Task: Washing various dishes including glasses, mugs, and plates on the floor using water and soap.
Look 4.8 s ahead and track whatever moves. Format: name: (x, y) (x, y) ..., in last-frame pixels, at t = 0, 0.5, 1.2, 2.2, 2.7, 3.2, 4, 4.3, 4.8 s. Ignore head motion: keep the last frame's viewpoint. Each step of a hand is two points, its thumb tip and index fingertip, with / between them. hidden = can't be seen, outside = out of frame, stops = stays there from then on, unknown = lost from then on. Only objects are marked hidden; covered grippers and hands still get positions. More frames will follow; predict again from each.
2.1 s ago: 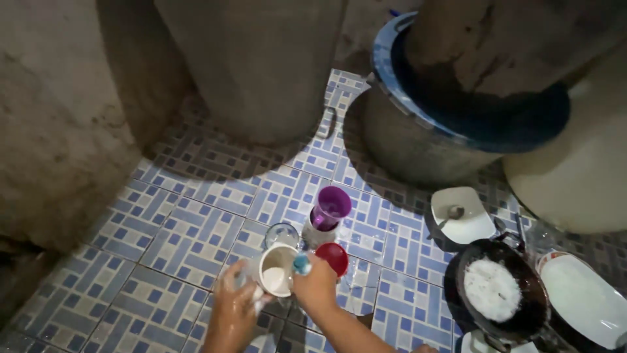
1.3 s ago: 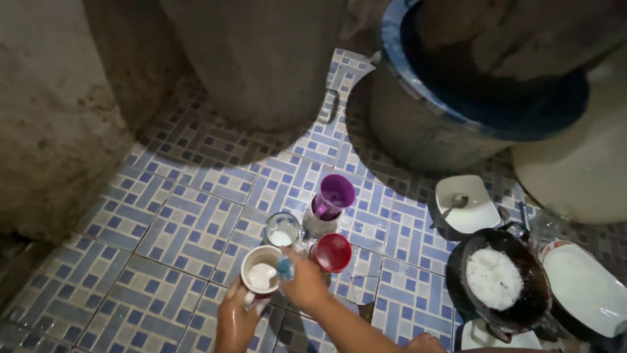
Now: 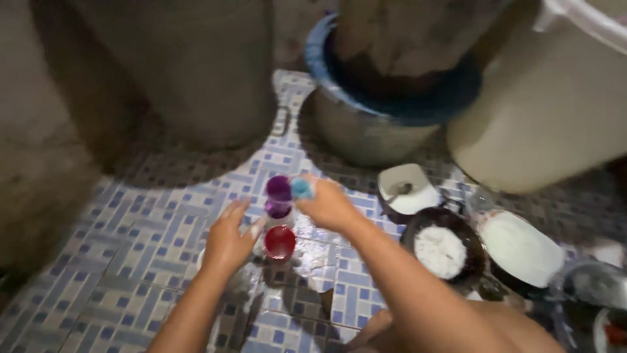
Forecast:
blue sponge: (302, 188) outside hidden hidden hidden hidden hidden outside outside
drinking glass with red and green print: hidden hidden hidden hidden (461, 224) (463, 213) (560, 340) outside outside
left hand: (260, 220)/(241, 197) (563, 264)/(564, 248) outside (472, 206)/(478, 214) (457, 201)/(445, 214) (468, 220)/(448, 206) outside/(564, 337) outside/(586, 350) outside/(571, 347)
right hand: (295, 203)/(291, 186) (603, 244)/(607, 243) outside (491, 233)/(494, 218) (477, 215)/(468, 214) (476, 230)/(472, 211) outside/(571, 343) outside outside

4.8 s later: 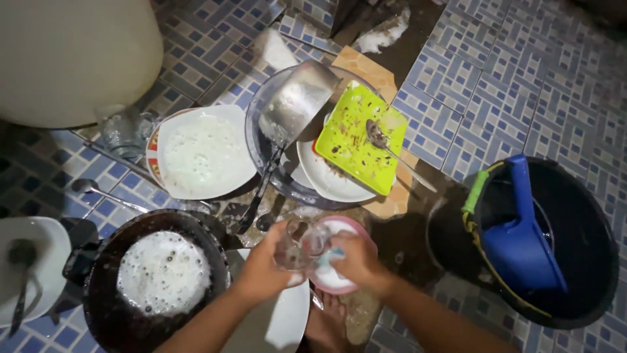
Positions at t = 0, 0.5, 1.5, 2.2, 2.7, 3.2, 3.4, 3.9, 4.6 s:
blue sponge: (335, 255) (236, 246) (111, 351) hidden hidden hidden (237, 316) (105, 344) outside
drinking glass with red and green print: (299, 245) (233, 242) (122, 330) (151, 239) (188, 260) outside (222, 264) (33, 303) (56, 272)
left hand: (302, 276)/(295, 222) (247, 271)/(251, 201) (148, 340)/(120, 248) (167, 264)/(84, 167) (212, 332)/(185, 179) outside/(170, 222) (172, 234)/(230, 189) outside/(29, 212) outside/(36, 200)
right hand: (333, 262)/(328, 249) (267, 318)/(249, 250) (162, 339)/(144, 295) (41, 299)/(49, 217) (201, 152)/(197, 107) (200, 257)/(182, 288) (263, 137)/(235, 149) (214, 242)/(164, 213) (187, 314)/(83, 278)

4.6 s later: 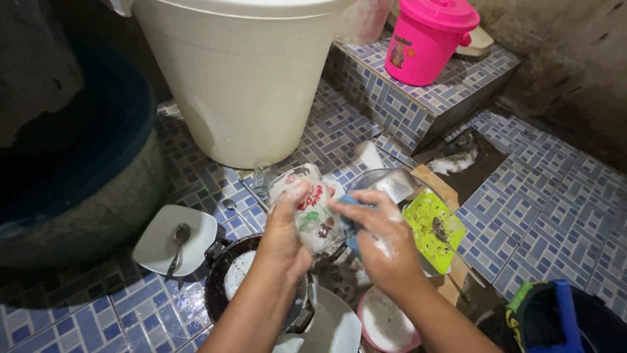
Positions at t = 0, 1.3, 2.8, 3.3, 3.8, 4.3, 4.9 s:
blue sponge: (350, 218) (326, 274) hidden (338, 243) (284, 246) (322, 216) (321, 220)
drinking glass with red and green print: (310, 208) (295, 206) (296, 211) (311, 215) (306, 217) (302, 219) (295, 208)
left hand: (301, 186)/(311, 180) (299, 206)/(275, 170) (295, 191)/(297, 182) (309, 206)/(304, 181) (289, 199)/(298, 186) (303, 202)/(289, 186) (304, 202)/(285, 194)
right hand: (364, 235)/(338, 205) (320, 235)/(309, 216) (320, 231)/(314, 208) (337, 207)/(336, 186) (274, 223)/(286, 171) (327, 187)/(313, 196) (298, 221)/(307, 184)

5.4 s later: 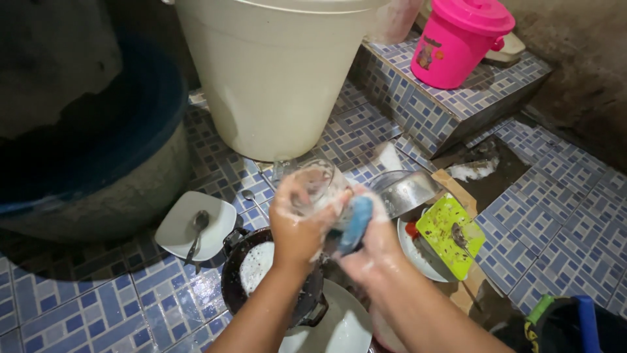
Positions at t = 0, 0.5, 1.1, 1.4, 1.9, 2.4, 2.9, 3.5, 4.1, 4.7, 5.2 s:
blue sponge: (356, 224) (359, 211) (351, 212) (321, 209) (116, 280) outside outside outside outside outside outside
drinking glass with red and green print: (318, 198) (330, 191) (335, 195) (310, 189) outside hidden outside outside outside outside outside
left hand: (344, 198)/(312, 196) (307, 176)/(319, 173) (307, 182)/(348, 176) (286, 185)/(317, 172) (64, 307)/(47, 280) outside outside outside outside outside outside
right hand: (354, 188)/(335, 193) (357, 175)/(360, 164) (369, 184)/(357, 162) (316, 189)/(343, 149) (61, 240)/(75, 219) outside outside outside outside outside outside

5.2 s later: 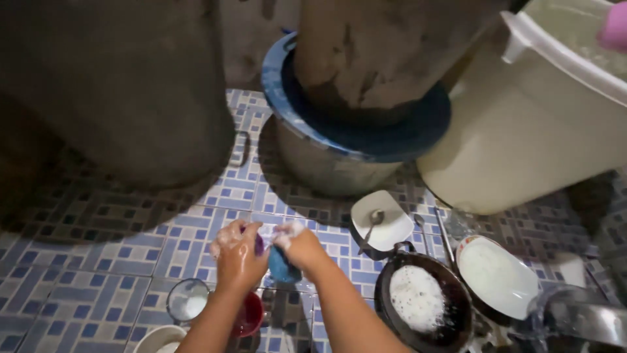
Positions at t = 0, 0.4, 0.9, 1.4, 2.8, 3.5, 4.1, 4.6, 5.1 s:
blue sponge: (283, 265) (391, 228) outside outside hidden hidden outside outside outside
drinking glass with red and green print: (259, 233) (252, 256) hidden hidden hidden hidden hidden hidden hidden
clear glass mug: (461, 224) (461, 224) (461, 224) (461, 224) (476, 226) (556, 348) outside outside outside
left hand: (269, 248)/(259, 224) (367, 217)/(375, 210) outside outside (481, 238)/(470, 206) outside/(573, 319) outside outside/(581, 349) outside
right hand: (273, 243)/(275, 231) (378, 195)/(374, 184) outside outside (498, 258)/(495, 249) (574, 343)/(558, 327) outside outside outside

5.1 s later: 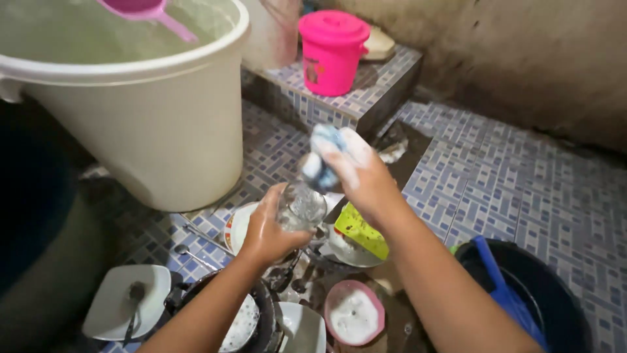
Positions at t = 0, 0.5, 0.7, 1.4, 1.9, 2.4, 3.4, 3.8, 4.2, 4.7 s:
blue sponge: (322, 157) (268, 184) (239, 213) (200, 218) hidden hidden (243, 226) (277, 159) (242, 211) (247, 183)
clear glass mug: (301, 208) (268, 204) (235, 212) (195, 223) (195, 220) (218, 213) (253, 235) (255, 231) (250, 225) (266, 230)
left hand: (309, 234)/(283, 183) (280, 231)/(244, 174) (251, 240)/(220, 184) (216, 252)/(180, 191) (216, 258)/(185, 192) (232, 252)/(210, 192) (265, 256)/(242, 191) (249, 233)/(266, 203) (268, 225)/(233, 177) (245, 201)/(259, 185)
right hand: (324, 147)/(316, 143) (264, 177)/(291, 169) (247, 241)/(239, 227) (189, 264)/(201, 252) (181, 265)/(208, 254) (172, 268)/(173, 239) (221, 210)/(235, 213) (289, 133)/(277, 152) (221, 199)/(235, 202) (239, 170)/(243, 179)

